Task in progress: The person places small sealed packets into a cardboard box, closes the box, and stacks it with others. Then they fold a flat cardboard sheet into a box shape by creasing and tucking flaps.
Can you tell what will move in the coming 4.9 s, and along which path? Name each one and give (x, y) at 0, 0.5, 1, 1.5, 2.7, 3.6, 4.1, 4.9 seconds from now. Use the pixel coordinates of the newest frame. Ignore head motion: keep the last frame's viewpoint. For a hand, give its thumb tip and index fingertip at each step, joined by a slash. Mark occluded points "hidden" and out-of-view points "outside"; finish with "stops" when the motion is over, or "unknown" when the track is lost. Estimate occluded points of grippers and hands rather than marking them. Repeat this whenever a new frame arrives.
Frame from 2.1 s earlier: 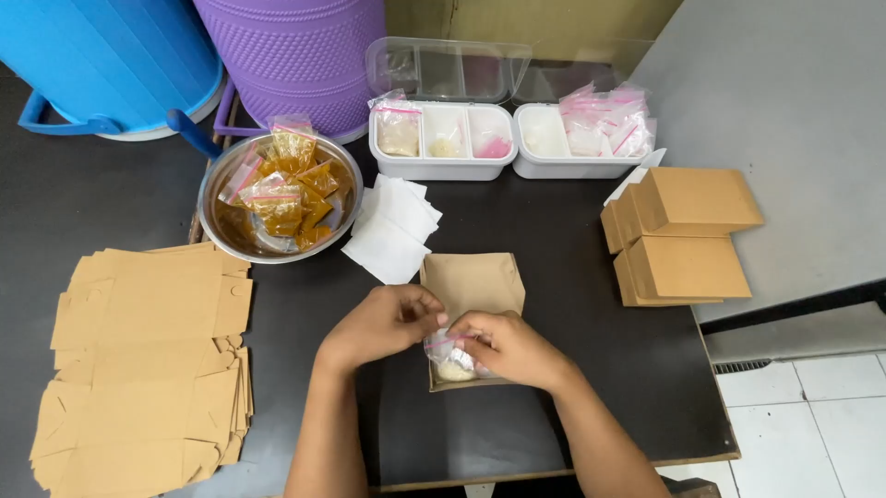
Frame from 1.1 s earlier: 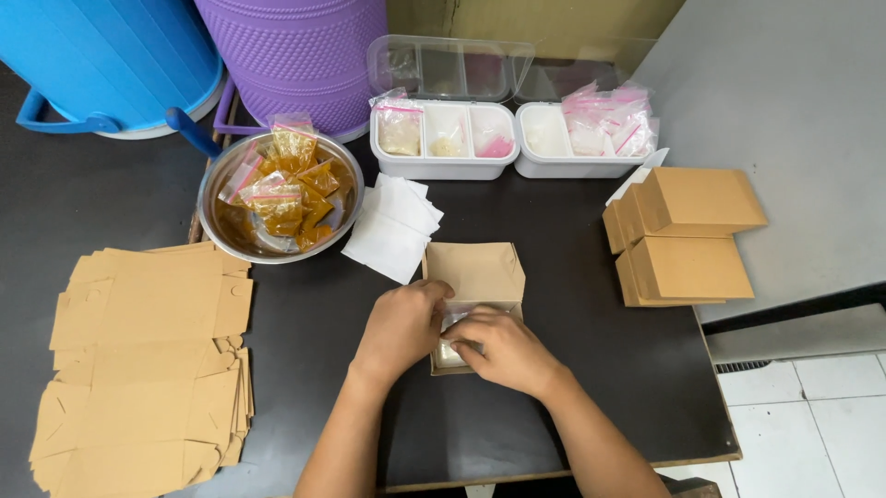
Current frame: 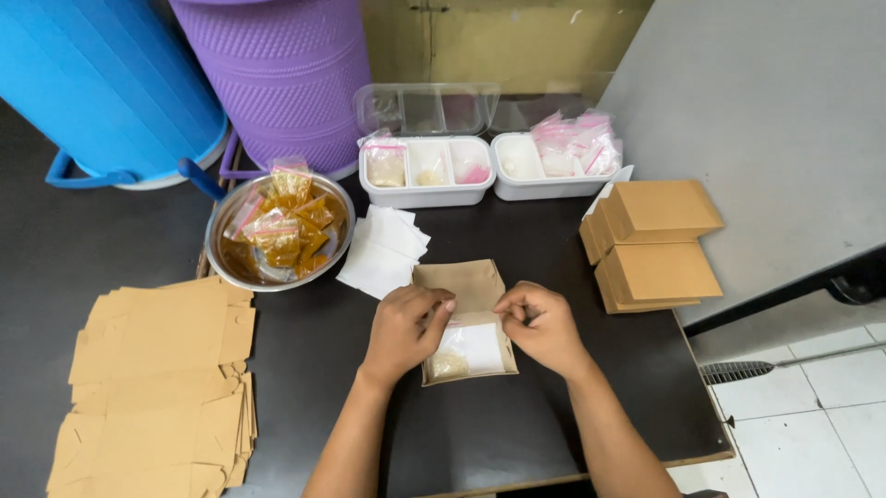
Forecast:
clear zip packet of white powder: hidden hidden (552, 135) (564, 135) (474, 277) (456, 286) (467, 294) (483, 303)
left hand: (452, 301)/(456, 297) (540, 256)/(543, 246) (537, 147)/(528, 138) (546, 138)/(546, 134) (466, 268)/(473, 260) (460, 284)/(455, 282) (471, 293)/(466, 287) (475, 292)/(475, 283)
right hand: (503, 320)/(494, 308) (586, 255)/(583, 260) (570, 137)/(565, 121) (579, 132)/(577, 132) (492, 272)/(490, 261) (494, 328)/(500, 264) (483, 298)/(487, 276) (477, 298)/(483, 294)

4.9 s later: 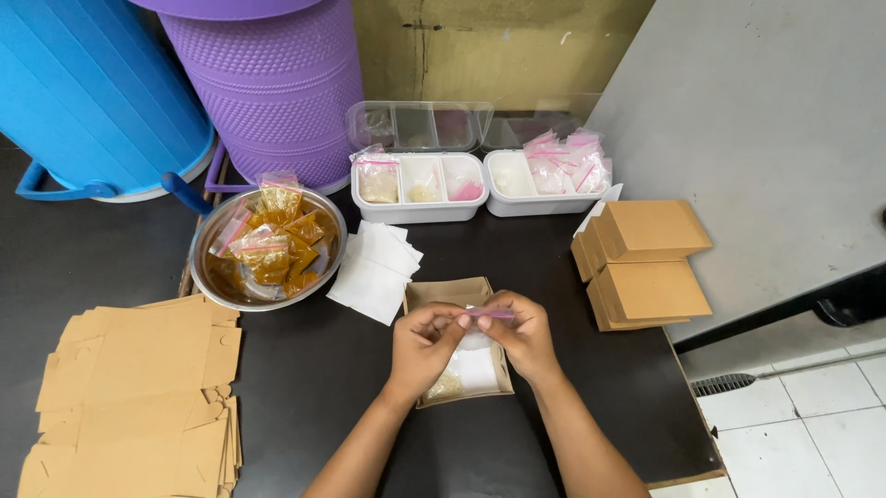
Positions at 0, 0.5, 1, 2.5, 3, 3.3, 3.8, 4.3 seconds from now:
left hand: (471, 314)/(471, 305) (466, 318)/(467, 316) (472, 317)/(470, 306) (458, 308)/(459, 307) (459, 314)/(454, 293) (472, 320)/(469, 315) stops
right hand: (473, 319)/(479, 315) (469, 320)/(475, 320) (473, 311)/(476, 310) (490, 310)/(498, 307) (489, 310)/(494, 307) (469, 326)/(480, 315) (481, 315)/(481, 313) (472, 320)/(477, 317)

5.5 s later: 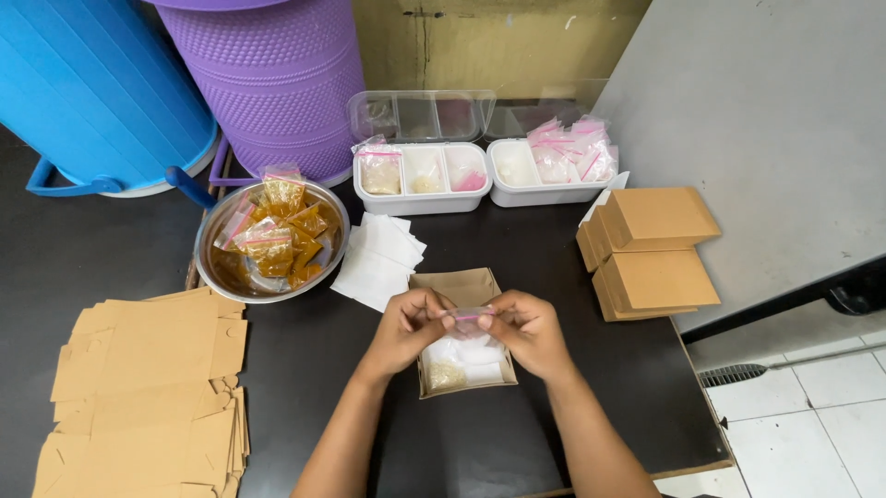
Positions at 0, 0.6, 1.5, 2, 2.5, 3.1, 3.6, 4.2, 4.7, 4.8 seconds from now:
clear zip packet of white powder: (471, 335) (466, 357) (473, 354) (456, 350) stops
clear zip packet of amber sauce: (267, 246) (267, 246) (267, 246) (267, 246) (260, 238) (258, 235) (394, 259) (479, 283) (485, 275) (483, 277)
left hand: (460, 321)/(449, 320) (456, 363)/(465, 338) (457, 337)/(467, 336) (417, 309)/(423, 285) (253, 264)/(243, 255) (259, 257)/(218, 232) (379, 249)/(369, 226) (488, 280)/(485, 269) (483, 268)/(480, 261) (479, 264)/(477, 258)
right hand: (482, 321)/(487, 316) (482, 350)/(473, 341) (486, 341)/(484, 342) (450, 330)/(462, 347) (300, 253)/(297, 220) (278, 235)/(275, 213) (406, 244)/(413, 206) (483, 274)/(481, 269) (495, 263)/(503, 256) (496, 262)/(500, 259)

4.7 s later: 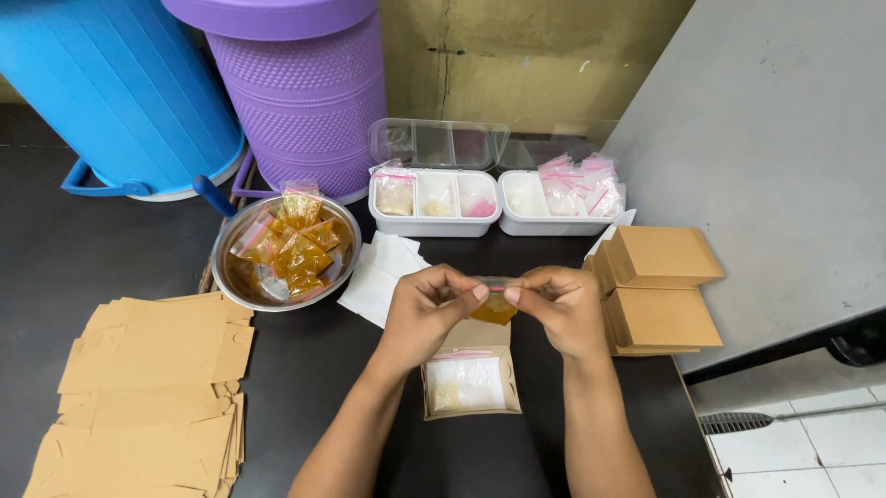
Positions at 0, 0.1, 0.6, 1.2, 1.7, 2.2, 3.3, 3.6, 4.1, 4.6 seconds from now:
clear zip packet of amber sauce: (493, 303) (491, 304) (484, 316) (495, 348) (498, 347) (496, 334) (495, 389) (491, 384) (489, 381) (486, 371)
left hand: (492, 296)/(490, 289) (488, 292)/(487, 286) (487, 305)/(487, 298) (492, 342)/(492, 335) (492, 337)/(506, 333) (485, 327)/(497, 320) (480, 373)/(486, 367) (477, 365)/(482, 357) (413, 321)/(397, 294) (431, 324)/(417, 289)
right hand: (504, 292)/(512, 286) (505, 291)/(509, 288) (493, 299)/(492, 302) (509, 338)/(519, 348) (520, 350)/(522, 336) (511, 334)/(528, 325) (510, 395)/(499, 376) (502, 365)/(496, 360) (499, 349)/(500, 358) (514, 319)/(516, 299)

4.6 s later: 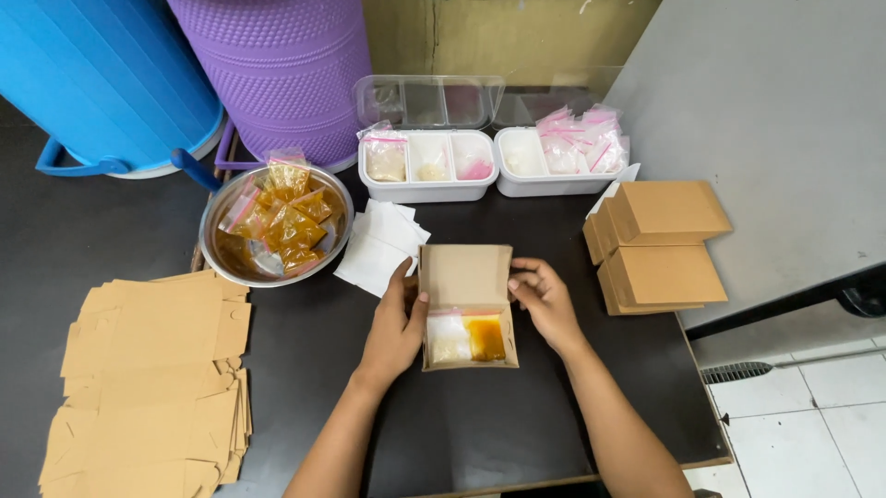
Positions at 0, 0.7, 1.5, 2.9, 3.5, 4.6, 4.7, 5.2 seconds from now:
brown cardboard box: (468, 311) (470, 300) (460, 285) (488, 288) (488, 288) (459, 302) stops
left hand: (425, 292)/(410, 257) (404, 307)/(429, 271) (468, 336)/(464, 322) (449, 306)/(449, 309) (433, 308)/(427, 284) (452, 312)/(451, 283) stops
right hand: (512, 283)/(513, 263) (525, 309)/(510, 274) (492, 319)/(514, 291) (477, 311)/(483, 287) (475, 331)/(478, 293) (452, 331)/(452, 286) (450, 333)/(450, 290) (495, 415)/(490, 374)

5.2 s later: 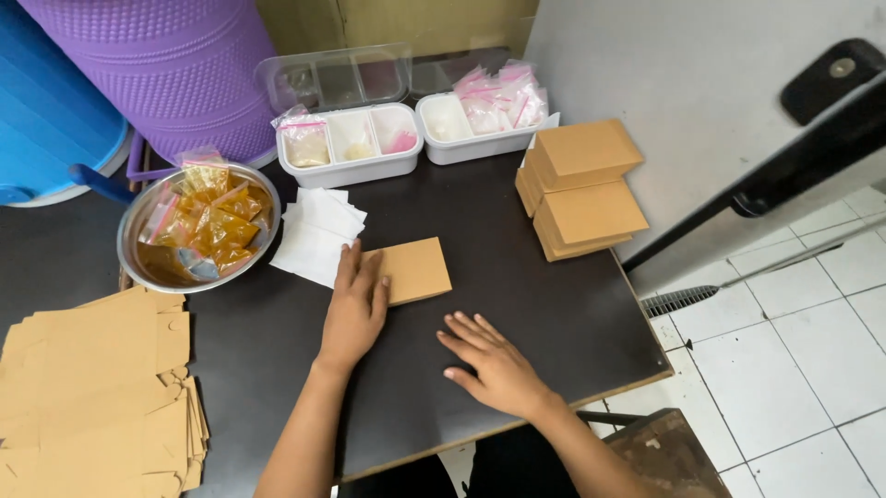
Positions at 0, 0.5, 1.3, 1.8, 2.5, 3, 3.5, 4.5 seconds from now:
brown cardboard box: (404, 273) (412, 298) (412, 298) (412, 298) (448, 316) (593, 259) (624, 207) (576, 215)
left hand: (384, 280)/(380, 253) (369, 278)/(361, 248) (278, 121)/(362, 85) (364, 264)/(356, 250) (440, 341)/(405, 316) (557, 293)/(525, 249) (590, 233)/(560, 217) (282, 429)/(279, 415)
right hand: (446, 371)/(437, 334) (517, 301)/(511, 282) (486, 72)/(406, 52) (496, 237)/(481, 220) (493, 334)/(498, 302) (632, 277)/(642, 265) (627, 239)/(674, 220) (326, 412)/(333, 405)

